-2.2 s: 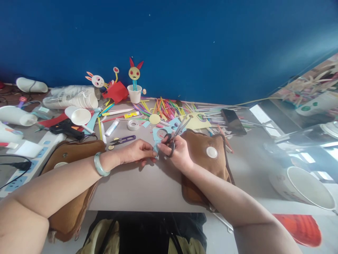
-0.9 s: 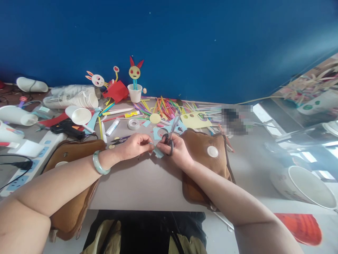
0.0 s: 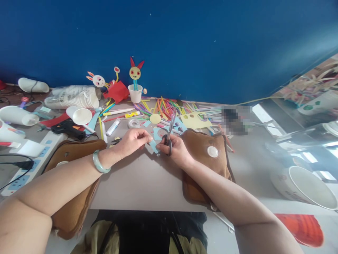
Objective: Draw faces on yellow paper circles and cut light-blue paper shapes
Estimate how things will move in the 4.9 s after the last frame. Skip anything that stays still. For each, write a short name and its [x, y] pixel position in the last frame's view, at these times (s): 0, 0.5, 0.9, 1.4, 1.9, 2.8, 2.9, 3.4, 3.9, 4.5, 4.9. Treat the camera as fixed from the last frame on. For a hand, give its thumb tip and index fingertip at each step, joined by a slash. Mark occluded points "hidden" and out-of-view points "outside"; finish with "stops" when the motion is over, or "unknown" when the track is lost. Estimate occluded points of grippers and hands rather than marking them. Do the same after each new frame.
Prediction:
black-handled scissors: [169, 133] [168, 135] [172, 133] [166, 137] [155, 147] [157, 146] [157, 146] [159, 143] stops
small light-blue paper piece: [153, 146] [151, 144] [154, 138] [144, 122] [140, 118] [142, 121] [144, 122] [147, 127] [146, 126] [145, 126] [148, 130]
left hand: [154, 138]/[150, 143] [151, 130]/[149, 138] [157, 140]/[150, 144] [145, 121]/[138, 127] [141, 116]/[136, 121] [143, 119]/[139, 126] [145, 122]/[141, 128] [151, 130]/[149, 135] [151, 128]/[149, 135] [149, 129]/[147, 134] [152, 135]/[149, 140]
right hand: [155, 145]/[163, 144] [155, 147]/[162, 145] [157, 143]/[164, 142] [157, 147]/[159, 148] [157, 159]/[154, 165] [158, 157]/[155, 163] [159, 157]/[154, 162] [163, 150]/[157, 163] [166, 142]/[160, 160] [162, 147]/[162, 162] [166, 145]/[160, 163]

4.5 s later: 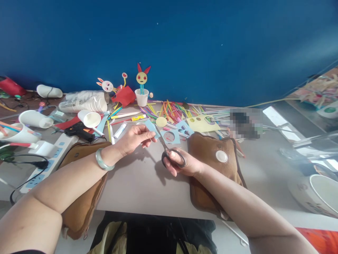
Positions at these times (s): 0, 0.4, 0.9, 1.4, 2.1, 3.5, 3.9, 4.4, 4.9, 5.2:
black-handled scissors: [165, 147] [166, 147] [165, 148] [165, 148] [189, 133] [181, 137] stops
small light-blue paper piece: [152, 129] [155, 134] [155, 134] [156, 137] [159, 136] [161, 139] [161, 139] [161, 142] [162, 141] [162, 145]
left hand: [156, 132]/[154, 137] [159, 138]/[156, 144] [159, 138]/[155, 144] [162, 145]/[159, 148] [159, 140]/[157, 144] [161, 140]/[158, 143] [161, 141]/[156, 146] [164, 143]/[159, 148] [164, 144]/[159, 148] [161, 150]/[157, 154]
right hand: [170, 151]/[168, 166] [173, 148]/[166, 167] [169, 152]/[169, 167] [170, 150]/[168, 166] [172, 141]/[173, 140] [166, 146]/[172, 143] stops

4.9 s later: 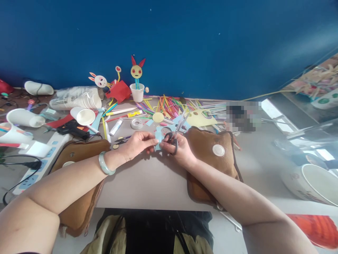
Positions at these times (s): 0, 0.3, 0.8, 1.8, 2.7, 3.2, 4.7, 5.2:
left hand: [161, 140]/[156, 144] [158, 146]/[154, 150] [157, 144]/[153, 145] [154, 138]/[155, 136] [158, 139]/[153, 137] [161, 142]/[156, 146] stops
right hand: [160, 143]/[166, 141] [161, 143]/[167, 140] [163, 141]/[168, 138] [163, 142]/[166, 143] [166, 138]/[169, 138] [163, 142]/[167, 140] [162, 141]/[169, 139] [164, 139]/[169, 137]

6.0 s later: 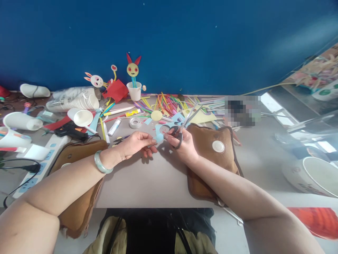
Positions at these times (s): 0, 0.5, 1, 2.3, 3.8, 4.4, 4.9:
black-handled scissors: [181, 128] [177, 129] [173, 132] [173, 130] [176, 128] [176, 129] [169, 137]
small light-blue paper piece: [159, 138] [157, 140] [158, 143] [152, 136] [158, 140] [158, 143] [153, 150]
left hand: [159, 140]/[155, 146] [157, 141]/[153, 146] [159, 144]/[154, 146] [153, 134]/[150, 137] [155, 142]/[152, 149] [155, 144]/[153, 149] [157, 148]/[155, 147]
right hand: [165, 135]/[171, 134] [161, 139]/[167, 136] [157, 144]/[165, 142] [158, 143]/[165, 139] [163, 136]/[168, 134] [162, 138]/[168, 136] [157, 149]/[164, 144]

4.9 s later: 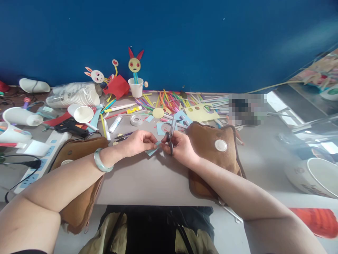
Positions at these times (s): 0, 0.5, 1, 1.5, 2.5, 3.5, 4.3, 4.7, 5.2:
small light-blue paper piece: [154, 148] [157, 145] [152, 131] [153, 130] [153, 130] [152, 132] [152, 131] [151, 133] [157, 138]
left hand: [158, 146]/[156, 145] [160, 145]/[155, 147] [154, 130]/[150, 132] [155, 128]/[151, 132] [153, 130]/[152, 133] [154, 129]/[151, 133] [153, 130]/[150, 131] [153, 130]/[147, 130] [156, 134]/[153, 133]
right hand: [158, 147]/[165, 142] [158, 147]/[165, 143] [161, 148]/[171, 145] [162, 152]/[177, 149] [162, 152]/[179, 148] [162, 143]/[180, 146] [161, 143]/[165, 142] [157, 143]/[168, 141] [159, 142]/[165, 143]

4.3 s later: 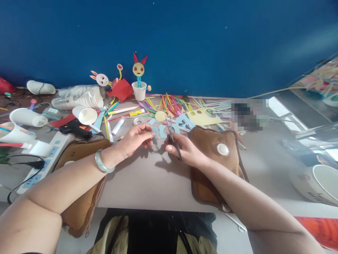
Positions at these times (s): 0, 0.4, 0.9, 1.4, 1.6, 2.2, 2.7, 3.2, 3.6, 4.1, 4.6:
small light-blue paper piece: [155, 134] [154, 136] [160, 141] [160, 138] [156, 135] [158, 140] [162, 143] stops
left hand: [157, 133]/[153, 134] [156, 133]/[150, 133] [159, 138]/[156, 136] [158, 137]/[154, 136] [155, 133]/[152, 132] [156, 137]/[154, 137] [163, 140]/[159, 140] [164, 142]/[161, 142] [163, 141]/[161, 141] [160, 141]/[160, 139] [158, 140]/[159, 140]
right hand: [164, 146]/[168, 145] [160, 146]/[171, 144] [162, 145]/[168, 146] [164, 143]/[171, 146] [172, 142]/[179, 144] [175, 146]/[176, 145] [163, 144]/[166, 145] [165, 144]/[167, 148] [167, 144]/[164, 143] [169, 145]/[163, 146] [168, 147]/[162, 147]

